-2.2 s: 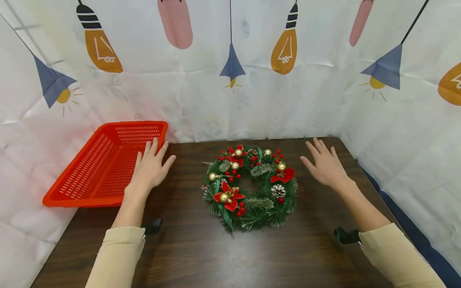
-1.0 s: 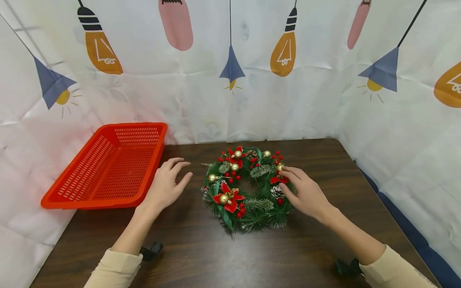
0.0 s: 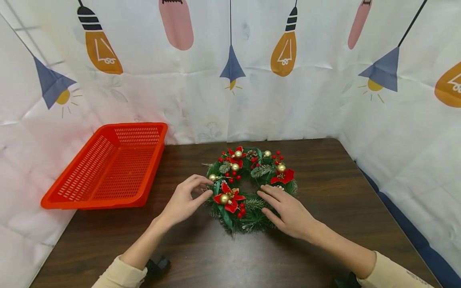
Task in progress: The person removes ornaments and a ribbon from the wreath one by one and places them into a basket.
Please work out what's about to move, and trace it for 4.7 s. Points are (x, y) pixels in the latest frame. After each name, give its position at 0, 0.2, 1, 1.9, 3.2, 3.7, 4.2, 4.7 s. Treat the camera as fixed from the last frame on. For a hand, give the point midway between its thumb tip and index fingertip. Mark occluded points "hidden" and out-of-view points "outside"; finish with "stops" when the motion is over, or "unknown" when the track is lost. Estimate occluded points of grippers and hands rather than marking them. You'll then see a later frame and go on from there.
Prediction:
small gold ball ornament: (225, 198) (225, 198) (225, 199) (226, 201) (229, 199) (230, 200) (233, 201) (236, 201)
left hand: (205, 191) (210, 196) (219, 202) (221, 204) (224, 203) (225, 205) (228, 205) (232, 204)

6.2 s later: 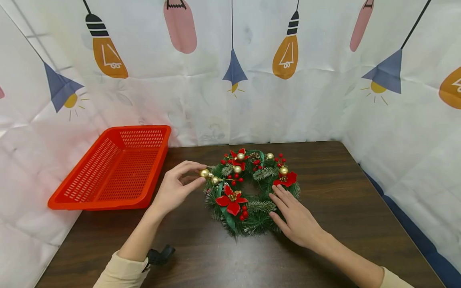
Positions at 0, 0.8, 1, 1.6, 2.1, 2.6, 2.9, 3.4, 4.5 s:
small gold ball ornament: (205, 173) (179, 164) (174, 163) (154, 161) (139, 162) (131, 165) (136, 170) stops
left hand: (197, 176) (171, 166) (165, 165) (143, 161) (130, 162) (120, 165) (118, 166) (126, 163) (176, 169)

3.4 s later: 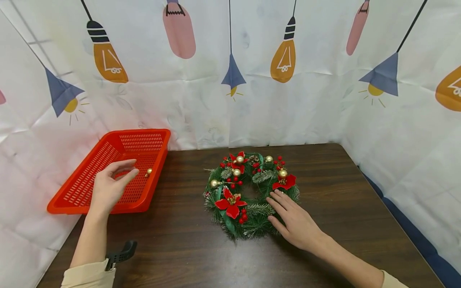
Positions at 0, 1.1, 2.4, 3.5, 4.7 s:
left hand: (125, 166) (175, 172) (206, 184) (208, 185) (214, 185)

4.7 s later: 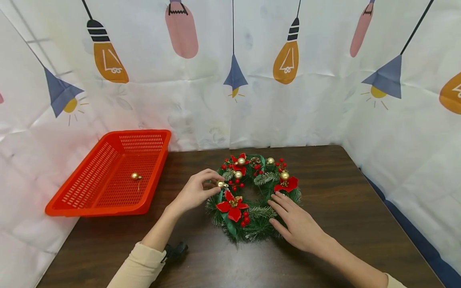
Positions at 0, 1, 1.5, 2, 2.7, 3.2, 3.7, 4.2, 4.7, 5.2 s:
small gold ball ornament: (220, 184) (229, 183) (232, 181) (235, 180) (240, 183) (244, 183) (236, 178) (222, 173) (206, 168) (195, 164)
left hand: (216, 187) (224, 186) (228, 183) (230, 183) (236, 186) (238, 186) (230, 180) (216, 175) (199, 170) (188, 165)

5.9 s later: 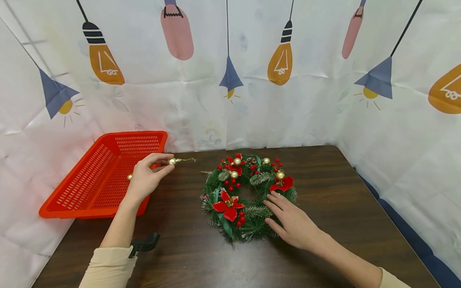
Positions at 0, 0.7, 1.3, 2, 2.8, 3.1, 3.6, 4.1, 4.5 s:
small gold ball ornament: (173, 162) (152, 164) (137, 167) (128, 172) (125, 201) stops
left hand: (164, 161) (142, 163) (126, 167) (118, 172) (129, 169) (141, 168) (160, 168) (178, 170) (190, 167)

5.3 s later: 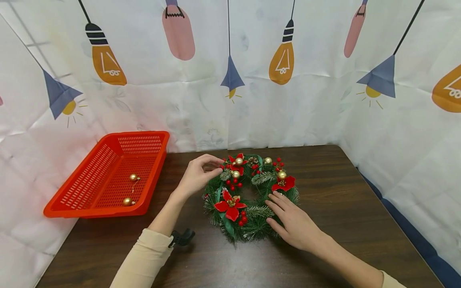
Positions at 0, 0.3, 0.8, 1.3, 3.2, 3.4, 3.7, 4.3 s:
small gold ball ornament: (236, 174) (236, 174) (236, 174) (237, 175) (226, 158) (225, 159) (222, 161) (213, 164)
left hand: (215, 168) (223, 169) (230, 171) (230, 175) (220, 158) (218, 158) (216, 160) (206, 164)

